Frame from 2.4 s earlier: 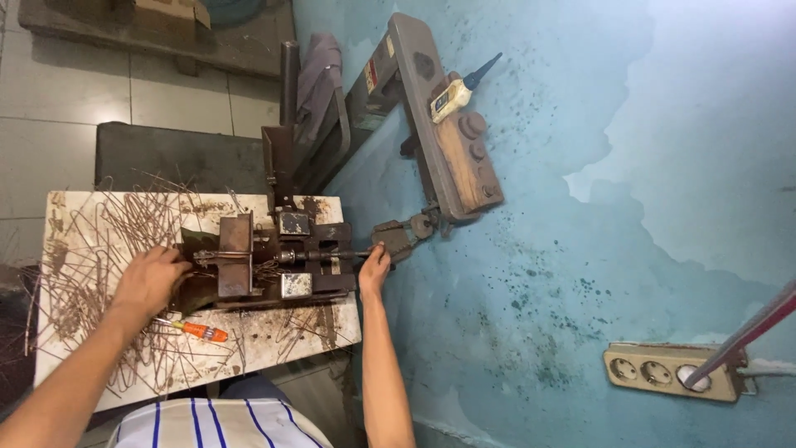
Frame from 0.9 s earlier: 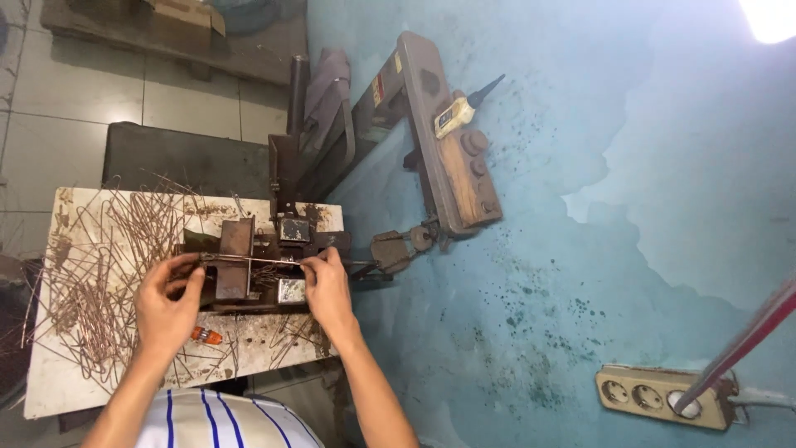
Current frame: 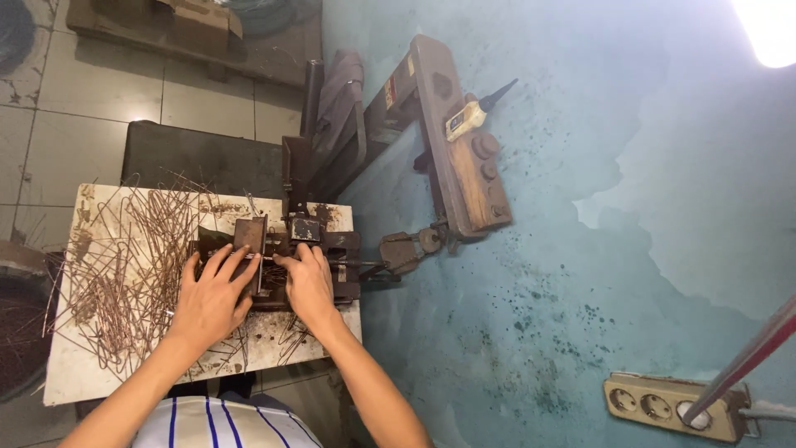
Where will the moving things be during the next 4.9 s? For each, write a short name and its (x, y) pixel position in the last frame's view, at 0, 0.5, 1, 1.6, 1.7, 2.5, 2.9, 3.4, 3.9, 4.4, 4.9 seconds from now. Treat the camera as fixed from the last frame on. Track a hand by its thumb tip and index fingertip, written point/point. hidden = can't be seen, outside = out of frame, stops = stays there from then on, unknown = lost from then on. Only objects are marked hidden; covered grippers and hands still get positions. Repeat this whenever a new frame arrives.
left hand: (246, 298)/(259, 258) (245, 291)/(255, 266) (262, 284)/(254, 264) (254, 307)/(257, 266) (245, 310)/(256, 264) (258, 301)/(270, 261) (259, 300)/(268, 261) (264, 304)/(261, 250) (266, 302)/(261, 248) (270, 301)/(261, 249) (300, 131)/(290, 147)
right hand: (290, 269)/(277, 264) (271, 291)/(278, 266) (242, 329)/(264, 297) (257, 303)/(271, 263) (251, 305)/(267, 268) (386, 258)/(409, 264) (374, 252)/(379, 264) (362, 257)/(382, 272) (355, 253)/(367, 257) (348, 258)/(371, 264) (357, 255)/(380, 267)

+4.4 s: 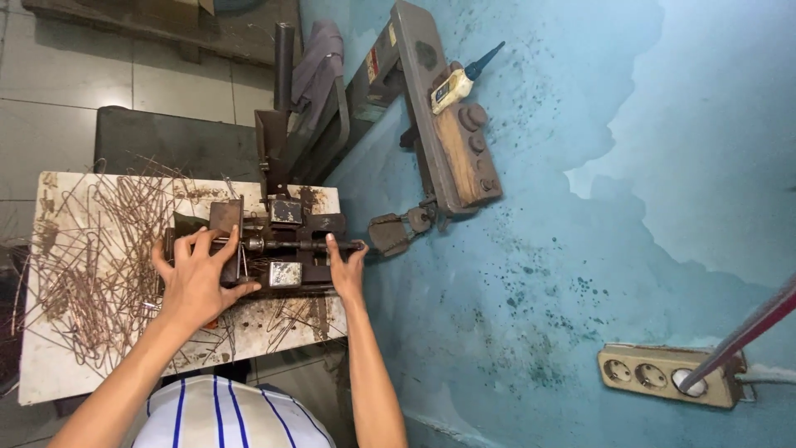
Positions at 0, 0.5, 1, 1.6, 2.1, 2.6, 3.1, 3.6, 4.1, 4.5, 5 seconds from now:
hinged metal clamp lever with black handle: (279, 111) (278, 112) (299, 246) (291, 273) (292, 266) stops
metal crank handle with shaft: (361, 249) (363, 250) (362, 249) (360, 254) (356, 279) (373, 212) (354, 263) (374, 216) (354, 251) (377, 272) (355, 218)
left hand: (251, 288)/(237, 233) (267, 101)/(261, 122) (291, 261)/(298, 216) (274, 308)/(293, 251) (314, 338)/(302, 333) stops
right hand: (331, 240)/(356, 246) (340, 236)/(366, 249) (341, 235)/(364, 247) (347, 270)/(355, 258) (360, 326)/(370, 325) (396, 190)/(398, 179) (338, 310)/(353, 281) (411, 199)/(414, 190) (343, 292)/(353, 256) (393, 308)/(395, 304) (359, 208)/(362, 183)

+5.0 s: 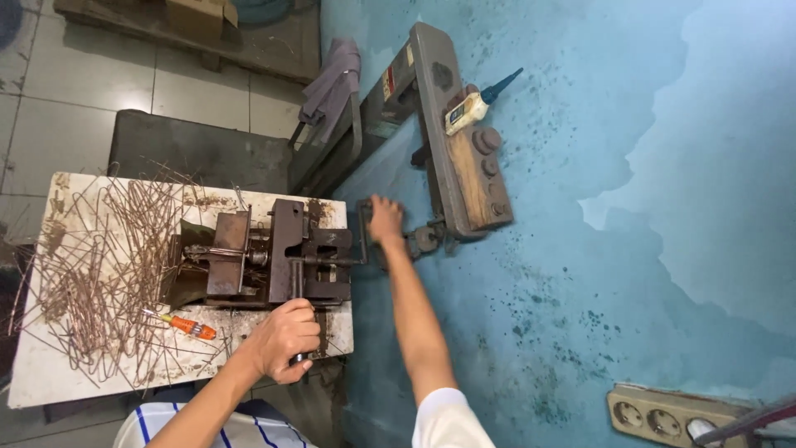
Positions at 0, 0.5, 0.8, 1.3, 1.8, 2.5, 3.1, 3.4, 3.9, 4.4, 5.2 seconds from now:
hinged metal clamp lever with black handle: (296, 280) (297, 280) (296, 279) (296, 279) (298, 279) (299, 280) (290, 128) stops
metal crank handle with shaft: (363, 233) (378, 295) (383, 233) (363, 266) (365, 296) (360, 292) (364, 270) (357, 280) (373, 269) stops
left hand: (313, 359)/(299, 353) (310, 362)/(302, 356) (314, 357)/(304, 352) (313, 357)/(302, 353) (314, 346)/(312, 322) (271, 307)/(294, 247) (279, 111)/(273, 144) (273, 144)/(252, 166) (255, 226)/(235, 212) (245, 252)/(234, 235) (270, 302)/(255, 305)
right hand: (368, 223)/(373, 198) (380, 337)/(390, 335) (408, 216)/(415, 217) (359, 275)/(358, 266) (362, 338)/(370, 336) (343, 326)/(353, 330) (363, 262)/(366, 267) (361, 255)/(352, 274) (379, 251)/(378, 265) (380, 254)/(381, 260) (380, 256)/(381, 256)

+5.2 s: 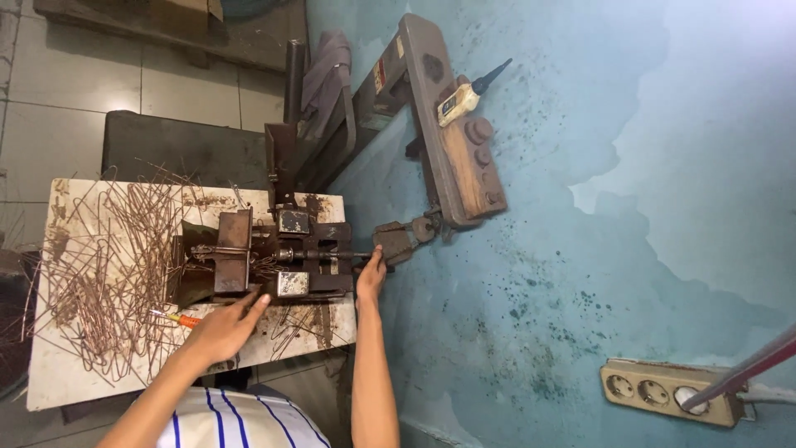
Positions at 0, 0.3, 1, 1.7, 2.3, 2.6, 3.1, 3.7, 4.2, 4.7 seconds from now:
bent copper wire: hidden hidden (147, 246) (105, 258) (247, 263) (241, 255) (230, 253) (245, 251) (262, 244) (263, 252)
left hand: (277, 298)/(262, 302) (204, 307)/(203, 308) (169, 269)/(156, 244) (115, 268)/(107, 254) (221, 266)/(218, 256) (218, 272)/(224, 257) (217, 267)/(216, 257) (223, 269)/(227, 250) (247, 247)/(255, 243) (244, 255)/(255, 251)

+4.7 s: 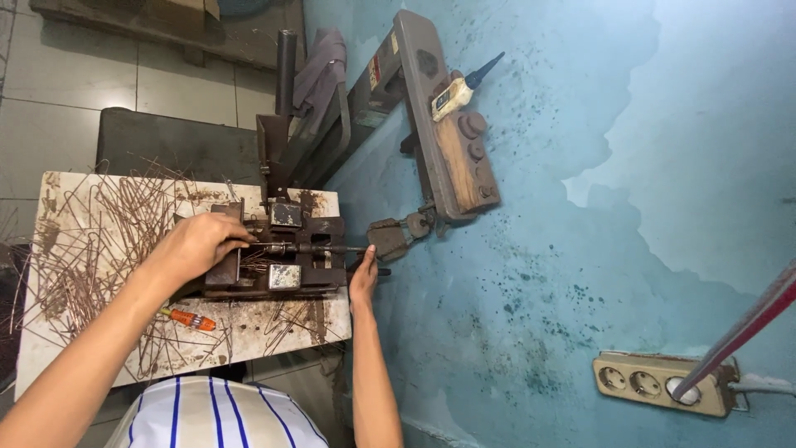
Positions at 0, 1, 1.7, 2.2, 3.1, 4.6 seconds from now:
bent copper wire: (252, 243) (254, 247) (252, 248) (252, 245) (244, 244) (232, 242)
left hand: (234, 245)/(245, 242) (231, 275)/(244, 252) (227, 275)/(241, 252) (230, 283)/(247, 250) (226, 292)/(248, 249) (242, 294)/(247, 251)
right hand: (374, 245)/(371, 255) (290, 258)/(295, 251) (288, 250)/(289, 256) (287, 248)/(286, 249) (203, 335)/(210, 312) (349, 281)/(360, 261)

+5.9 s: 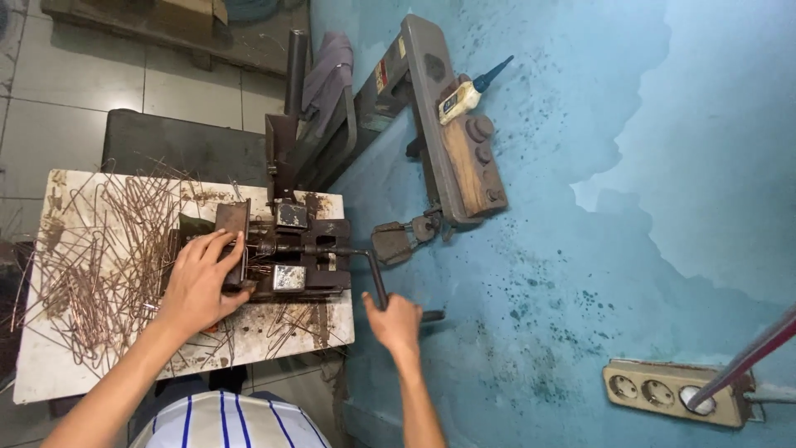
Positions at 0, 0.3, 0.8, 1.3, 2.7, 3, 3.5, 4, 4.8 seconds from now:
hinged metal clamp lever with black handle: (289, 116) (289, 116) (289, 116) (289, 116) (298, 145) (303, 261) (296, 273) stops
metal crank handle with shaft: (377, 280) (359, 271) (358, 279) (357, 265) (358, 269) (355, 268) (358, 264) (362, 259) (377, 234)
left hand: (250, 296)/(246, 241) (249, 295)/(243, 240) (254, 292)/(245, 239) (254, 293)/(246, 239) (303, 142)/(308, 162) (297, 292)/(306, 224) (281, 314)/(302, 250) (321, 379)/(299, 357) (309, 364)/(306, 355)
right hand: (362, 297)/(378, 319) (337, 293)/(352, 278) (359, 291)/(356, 281) (351, 260)/(355, 270) (349, 269)/(358, 274) (347, 267)/(358, 273) (347, 271)/(361, 265) (356, 279)/(353, 278) (400, 239)/(417, 232)

